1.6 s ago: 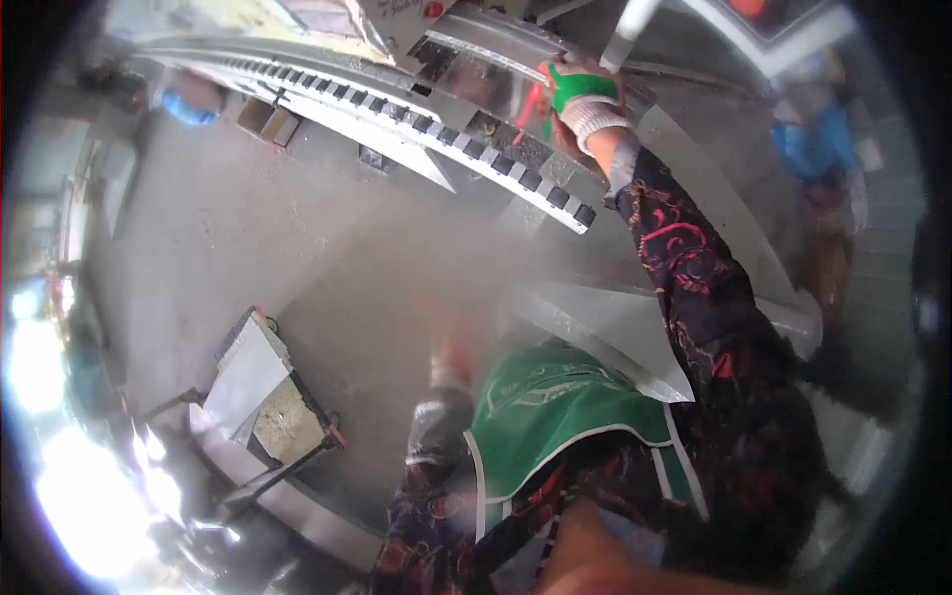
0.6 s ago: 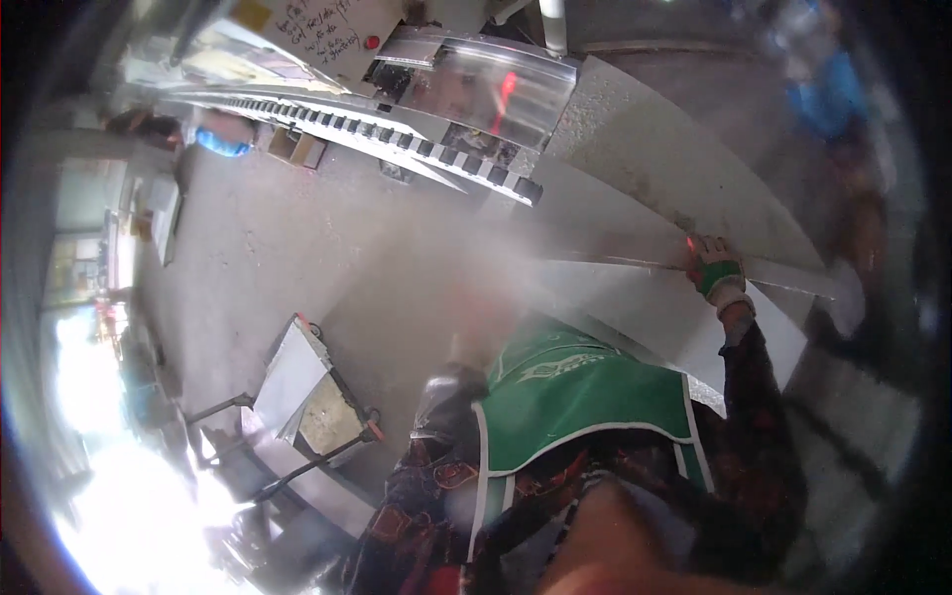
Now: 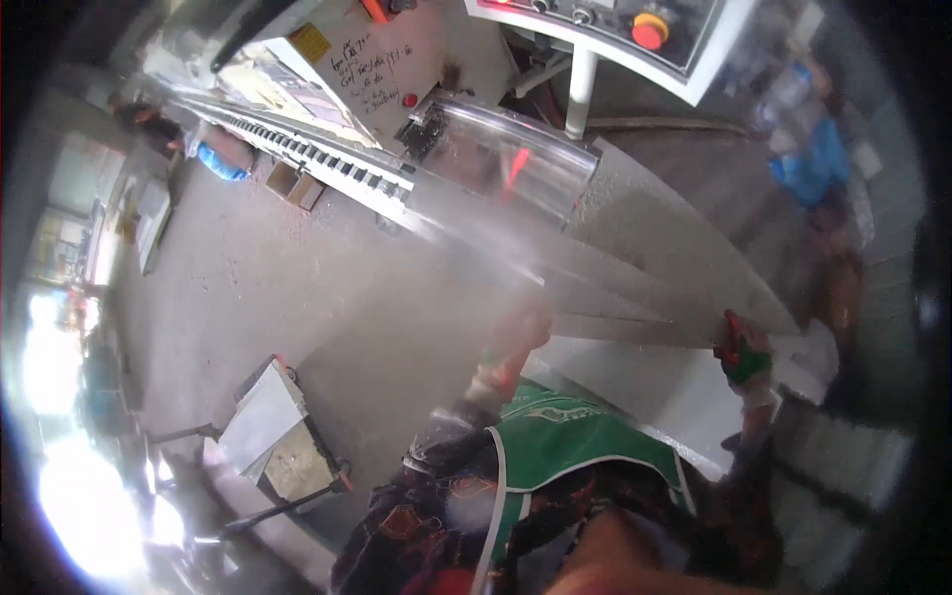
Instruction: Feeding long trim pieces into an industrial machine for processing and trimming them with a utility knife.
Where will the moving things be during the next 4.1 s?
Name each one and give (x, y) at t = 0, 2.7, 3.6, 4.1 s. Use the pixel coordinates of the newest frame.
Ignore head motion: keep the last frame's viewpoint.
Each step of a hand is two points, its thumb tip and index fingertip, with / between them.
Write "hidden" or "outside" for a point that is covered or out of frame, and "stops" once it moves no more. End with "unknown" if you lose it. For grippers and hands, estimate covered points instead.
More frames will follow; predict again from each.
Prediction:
long grey trim strip: (595, 271) (589, 193) stops
left hand: (540, 320)/(537, 300) (549, 169)/(526, 150) (548, 176)/(528, 157) (544, 166)/(529, 152)
right hand: (717, 351)/(730, 316) (686, 259)/(687, 229) (690, 267)/(690, 236) (684, 262)/(684, 232)

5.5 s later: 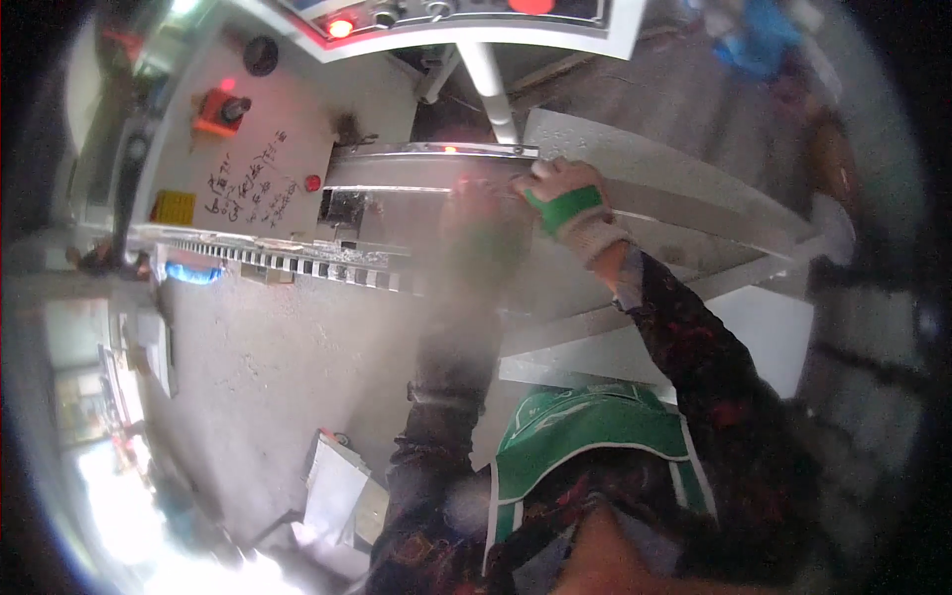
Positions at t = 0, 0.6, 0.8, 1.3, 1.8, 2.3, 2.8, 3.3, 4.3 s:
long grey trim strip: (588, 189) (588, 193) (561, 186) (527, 182) (484, 176) (444, 172) (423, 163) (404, 150) (363, 169)
long grey trim strip: (610, 317) (610, 317) (610, 317) (610, 317) (610, 317) (610, 317) (594, 311) (579, 325) (619, 305)
left hand: (505, 217)/(483, 183) (433, 210)/(415, 187) (421, 208)/(392, 181) (527, 221)/(510, 185) (458, 343)/(429, 321) (455, 387)/(448, 381) (469, 340)/(456, 333) (453, 346)/(442, 340) (496, 380)/(474, 366)
right hand: (530, 197)/(526, 186) (702, 246)/(703, 221) (691, 236)/(688, 216) (662, 225)/(657, 210) (635, 207)/(623, 192) (585, 184)/(578, 168) (538, 185)/(530, 161) (487, 183)/(480, 152) (679, 301)/(670, 269)

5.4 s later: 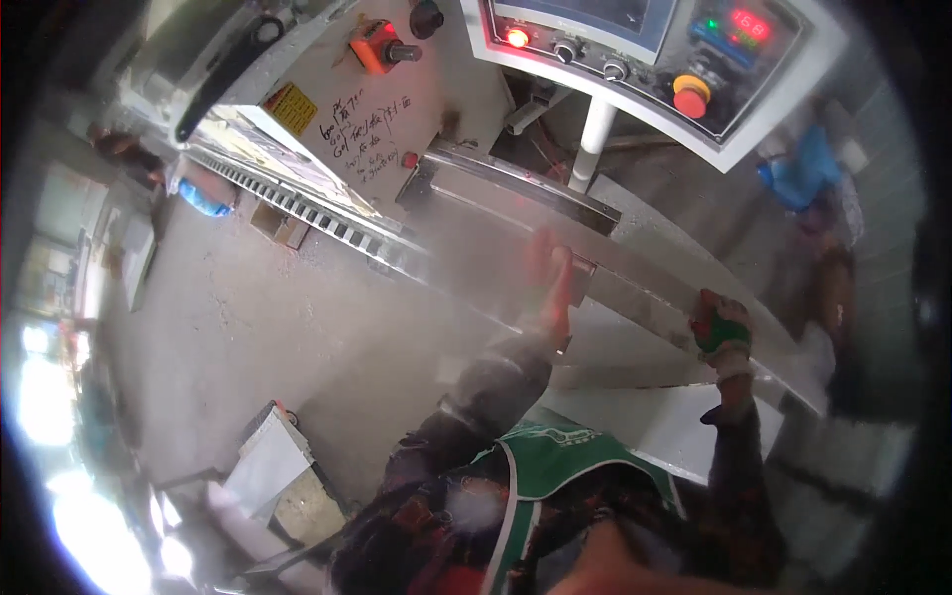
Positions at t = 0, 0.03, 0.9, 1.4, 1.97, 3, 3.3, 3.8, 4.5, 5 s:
long grey trim strip: (617, 259) (609, 256) (604, 255) (600, 248) (590, 246) stops
left hand: (562, 258)/(544, 234) (557, 256)/(536, 232) (549, 234)/(539, 217) (463, 455)/(463, 429) (512, 228)/(506, 218) (528, 216)/(523, 204) (534, 221)/(523, 210) (535, 218)/(525, 212) (529, 218)/(517, 206) (483, 184)/(471, 178)
right hand: (697, 325)/(709, 296) (691, 320)/(702, 289) (681, 308)/(682, 275) (676, 305)/(677, 274) (678, 302)/(675, 279) (677, 302)/(677, 278) (676, 302)/(676, 278) (678, 301)/(675, 277) (673, 298)/(670, 276) (625, 275)/(620, 255)

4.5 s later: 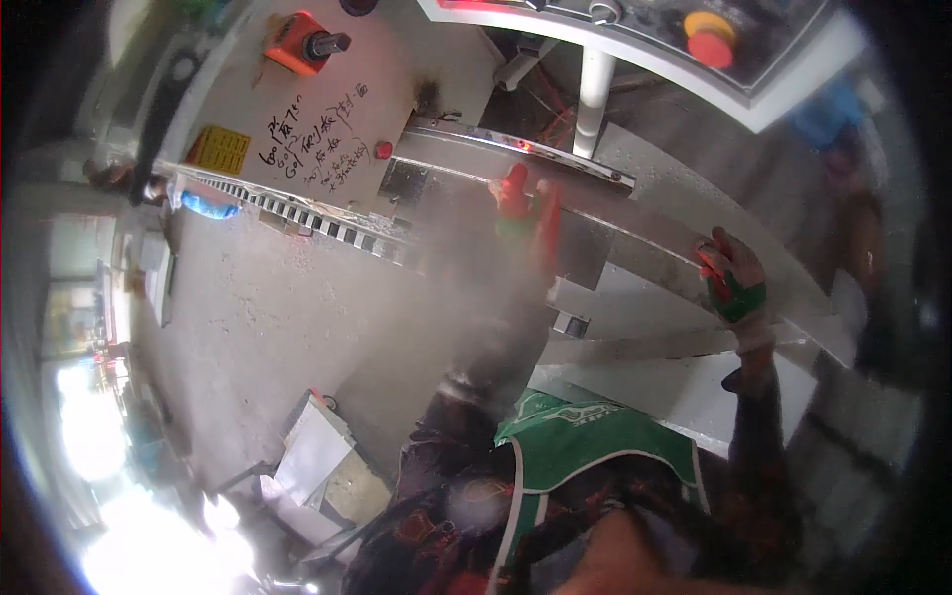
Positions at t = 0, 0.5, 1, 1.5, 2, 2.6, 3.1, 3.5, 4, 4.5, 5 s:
long grey trim strip: (607, 208) (609, 207) (645, 222) (620, 211) (625, 213) (604, 206) (569, 179) (547, 149) (531, 143) (502, 137) (484, 125)
left hand: (540, 190)/(527, 176) (483, 158)/(470, 151) (577, 238)/(572, 199) (503, 206)/(490, 174) (616, 265)/(612, 220) (553, 231)/(539, 188) (508, 319)/(480, 289) (460, 359)/(446, 346) (482, 322)/(470, 312) (472, 328)/(467, 318) (496, 383)/(484, 371)
right hand: (708, 271)/(704, 246) (654, 246)/(647, 224) (600, 215)/(599, 201) (724, 284)/(728, 264) (682, 263)/(685, 249) (734, 292)/(736, 277) (707, 266)/(700, 248) (673, 233)/(669, 214) (626, 214)/(628, 196) (576, 194)/(576, 176) (547, 168)/(546, 145)

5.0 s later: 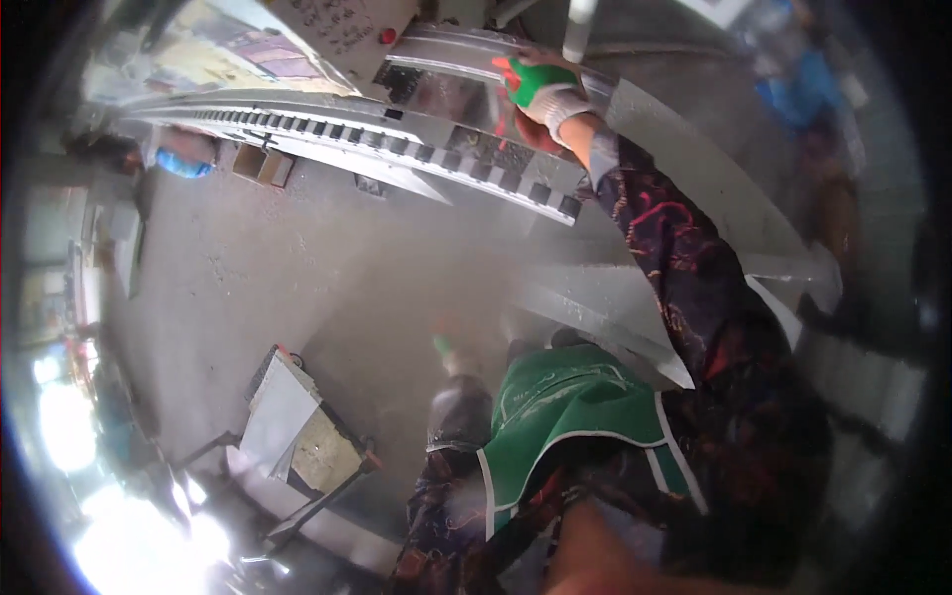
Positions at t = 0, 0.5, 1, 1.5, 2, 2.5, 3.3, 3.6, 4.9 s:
long grey trim strip: (454, 55) (417, 58) hidden hidden hidden hidden hidden hidden hidden
pair of long grey trim strips: (625, 253) (637, 255) (614, 277) (574, 278) (558, 283) (584, 296) (563, 307) (596, 267) (490, 255)
left hand: (466, 311)/(453, 299) (477, 321)/(472, 314) (512, 322)/(497, 304) (511, 297)/(515, 284) (499, 293)/(514, 280) (490, 309)/(513, 292) (496, 298)/(514, 286) (517, 276)/(530, 267) (349, 312)/(357, 315)
right hand: (515, 77)/(514, 59) (671, 278)/(676, 232) (677, 286)/(678, 255) (672, 305)/(665, 272) (676, 273)/(674, 255) (657, 314)/(654, 282) (665, 275)/(645, 273) (665, 247)/(667, 236) outside

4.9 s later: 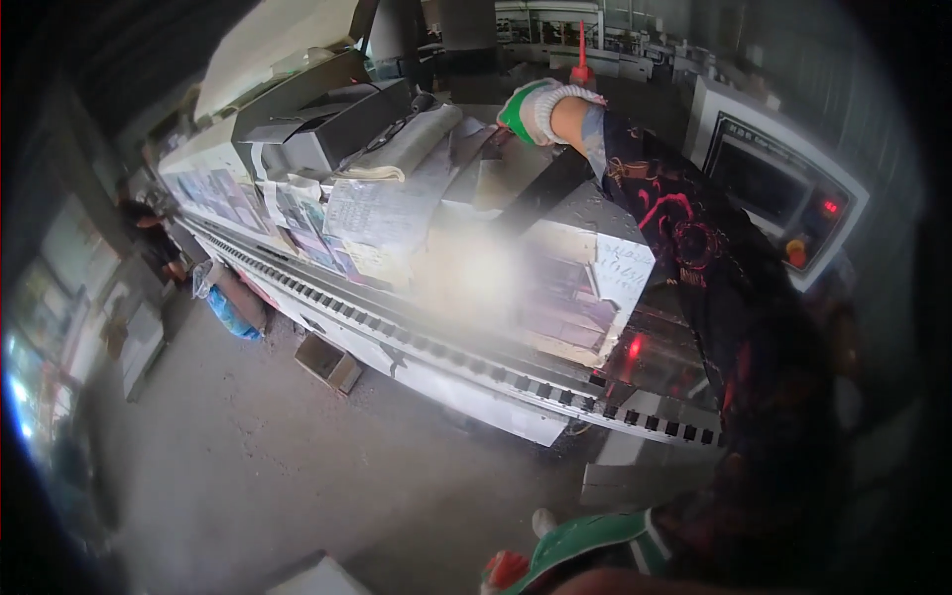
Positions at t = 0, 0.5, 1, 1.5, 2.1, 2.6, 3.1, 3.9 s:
pair of long grey trim strips: (654, 483) (654, 483) (654, 483) (654, 483) (709, 477) (731, 482) stops
utility knife: (495, 134) (448, 80) (684, 334) (754, 478) (700, 477) (752, 476) (720, 480) (736, 476)
left hand: (499, 539)/(506, 541) (488, 525)/(497, 523) (605, 495)/(600, 460) (751, 529)/(748, 522) (607, 496)/(603, 499) (607, 508)/(605, 502) (623, 518)/(630, 504) (622, 516)/(625, 501)
right hand: (535, 133)/(516, 124) (473, 96)/(465, 89) (831, 259)/(841, 215) (754, 494)/(743, 483) (709, 484)/(708, 480) (756, 475)/(764, 479) (726, 478)/(720, 488) (748, 481)/(740, 474)

